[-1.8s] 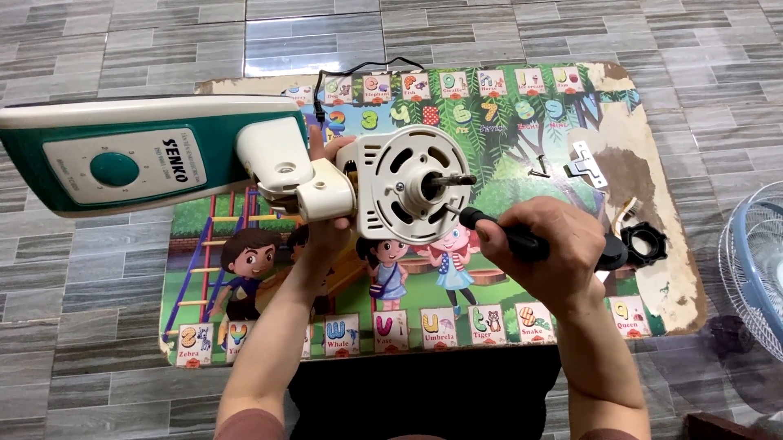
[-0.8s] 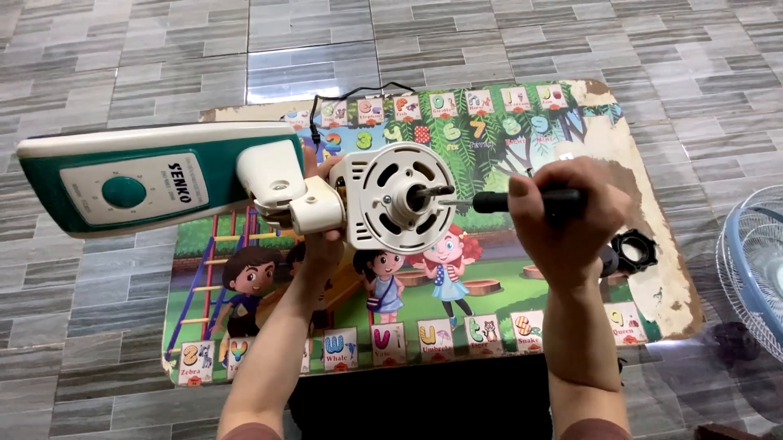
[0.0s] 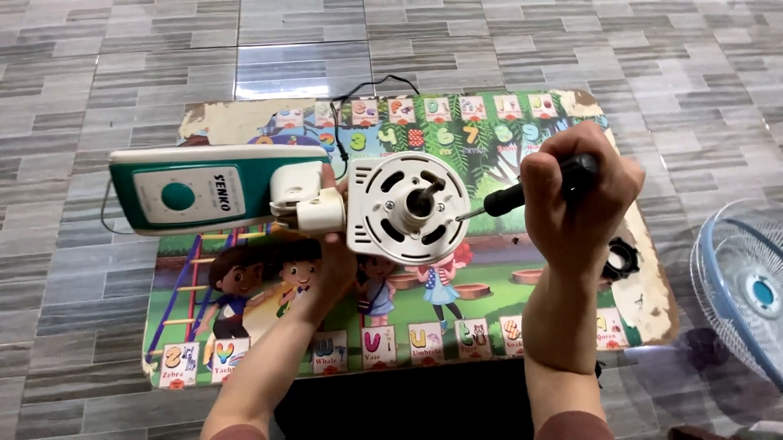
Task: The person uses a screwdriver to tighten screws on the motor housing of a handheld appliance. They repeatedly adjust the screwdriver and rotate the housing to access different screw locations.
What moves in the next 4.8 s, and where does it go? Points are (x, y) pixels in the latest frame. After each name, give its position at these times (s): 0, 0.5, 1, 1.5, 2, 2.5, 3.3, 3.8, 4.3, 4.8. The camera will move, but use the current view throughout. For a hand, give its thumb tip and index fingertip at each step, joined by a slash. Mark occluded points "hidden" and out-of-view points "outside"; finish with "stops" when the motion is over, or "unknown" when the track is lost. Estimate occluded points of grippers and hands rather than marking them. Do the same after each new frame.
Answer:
black-handled screwdriver: (526, 191) (481, 160) (485, 157) (487, 155) (482, 155) (488, 159) (484, 150) (485, 159) (483, 140) (487, 145)
left hand: (345, 221)/(346, 192) (323, 226)/(314, 172) (321, 231)/(315, 194) (337, 228)/(333, 199) (346, 271)/(336, 257) (432, 234)/(389, 139) (432, 235)/(388, 138) (431, 236)/(389, 137) (434, 187)/(403, 118) (477, 149)/(498, 118)
right hand: (536, 153)/(542, 171) (474, 123)/(499, 142) (478, 118)/(503, 140) (480, 118)/(506, 136) (469, 118)/(495, 139) (475, 128)/(483, 149) (493, 147)/(511, 105) (479, 153)/(501, 123) (505, 125)/(506, 93) (498, 129)/(514, 83)

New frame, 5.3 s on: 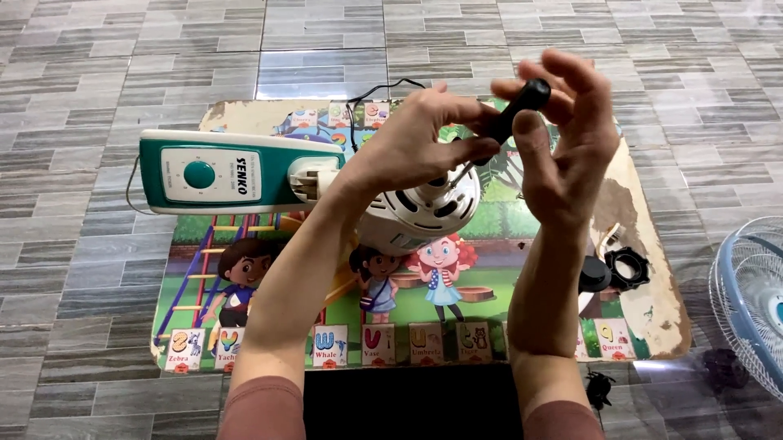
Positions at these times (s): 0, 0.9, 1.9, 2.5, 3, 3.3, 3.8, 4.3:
left hand: (501, 152)/(509, 132) (497, 156)/(507, 140) (494, 155)/(509, 129) (494, 166)/(508, 131) (459, 174)/(449, 113) (419, 160)/(409, 108) stops
right hand: (516, 112)/(536, 68) (523, 116)/(537, 69) (521, 123)/(560, 55) (514, 119)/(552, 66) (519, 127)/(542, 78) (517, 138)/(539, 85) (510, 124)/(544, 72) (482, 135)/(532, 87)

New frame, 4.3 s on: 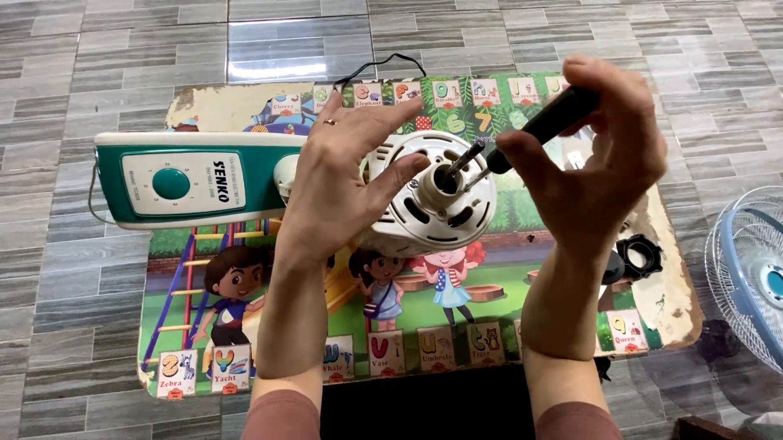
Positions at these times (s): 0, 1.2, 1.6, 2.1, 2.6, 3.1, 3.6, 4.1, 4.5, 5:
white and teal Senko fan body with motor: (285, 178) (286, 180) (286, 179) (286, 179) (287, 181) (279, 179) (274, 182) stops
black-handled screwdriver: (529, 137) (536, 137) (533, 134) (524, 144) (533, 138) (527, 147) (479, 130) (471, 133) (471, 133) (468, 146)
left hand: (427, 164)/(419, 103) (426, 165)/(418, 104) (425, 165)/(417, 104) (425, 165)/(417, 103) (424, 166)/(417, 104) (412, 207)/(414, 153) (408, 213)/(408, 160) (404, 252)/(411, 152) (404, 252)/(409, 155) (401, 266)/(407, 166)
right hand: (510, 134)/(573, 74) (556, 138)/(590, 69) (552, 133)/(590, 65) (541, 147)/(572, 82) (552, 129)/(593, 64) (554, 153)/(633, 95) (495, 130)/(535, 65) (490, 128)/(526, 58) (486, 124)/(524, 57) (487, 143)/(525, 72)

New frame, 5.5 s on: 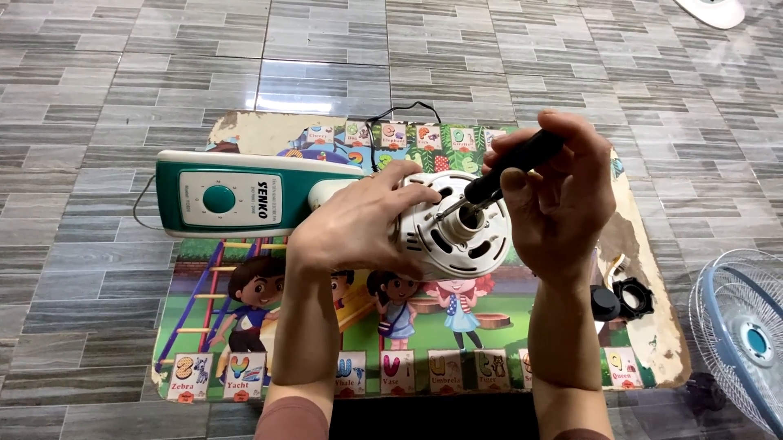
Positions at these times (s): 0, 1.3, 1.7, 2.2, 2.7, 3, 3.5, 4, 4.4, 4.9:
black-handled screwdriver: (498, 176) (484, 174) (480, 191) (483, 198) (483, 197) (487, 187) (485, 195) (476, 204) (470, 195) (473, 192)
left hand: (426, 282)/(437, 200) (447, 236)/(458, 188) (461, 215)/(477, 198) (461, 220)/(476, 202) (471, 229)/(484, 196) (471, 221)/(485, 195) (471, 228)/(483, 196) (408, 271)/(430, 175) (411, 294)/(424, 173) (458, 214)/(469, 175)
right hand: (513, 175)/(546, 126) (500, 154)/(479, 138) (459, 194)/(472, 147) (474, 215)/(475, 181) (474, 199)/(487, 154) (468, 196)/(493, 159) (463, 204)/(492, 168) (469, 212)/(480, 171) (463, 188)/(472, 140) (483, 183)/(465, 138)

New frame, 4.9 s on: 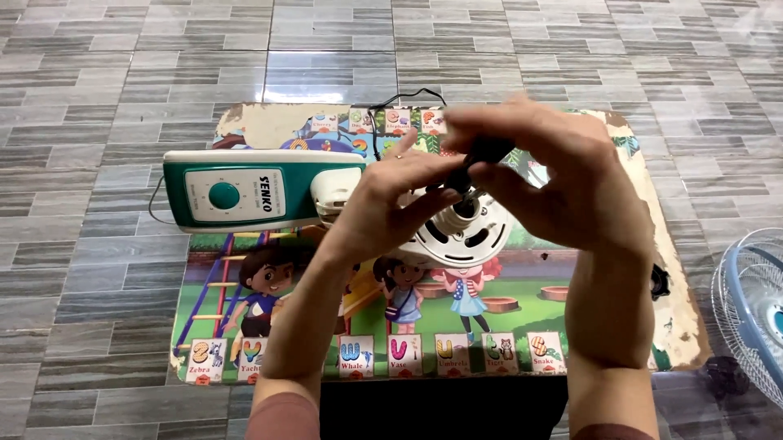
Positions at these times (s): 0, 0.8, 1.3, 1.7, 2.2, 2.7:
white and teal Senko fan body with motor: (319, 192) (334, 184) (344, 185) stops
black-handled screwdriver: (466, 172) (494, 140) (485, 133) (488, 139) (498, 140) (491, 139)
left hand: (455, 196)/(465, 156) (447, 175)/(462, 146) (472, 168)/(482, 129) (470, 165)/(489, 133) (474, 171)/(486, 134) (476, 168)/(479, 139)
right hand: (472, 161)/(452, 116) (516, 118)/(508, 75) (502, 103)/(493, 82) (495, 128)/(489, 94) (498, 128)/(506, 73) (490, 128)/(503, 92)

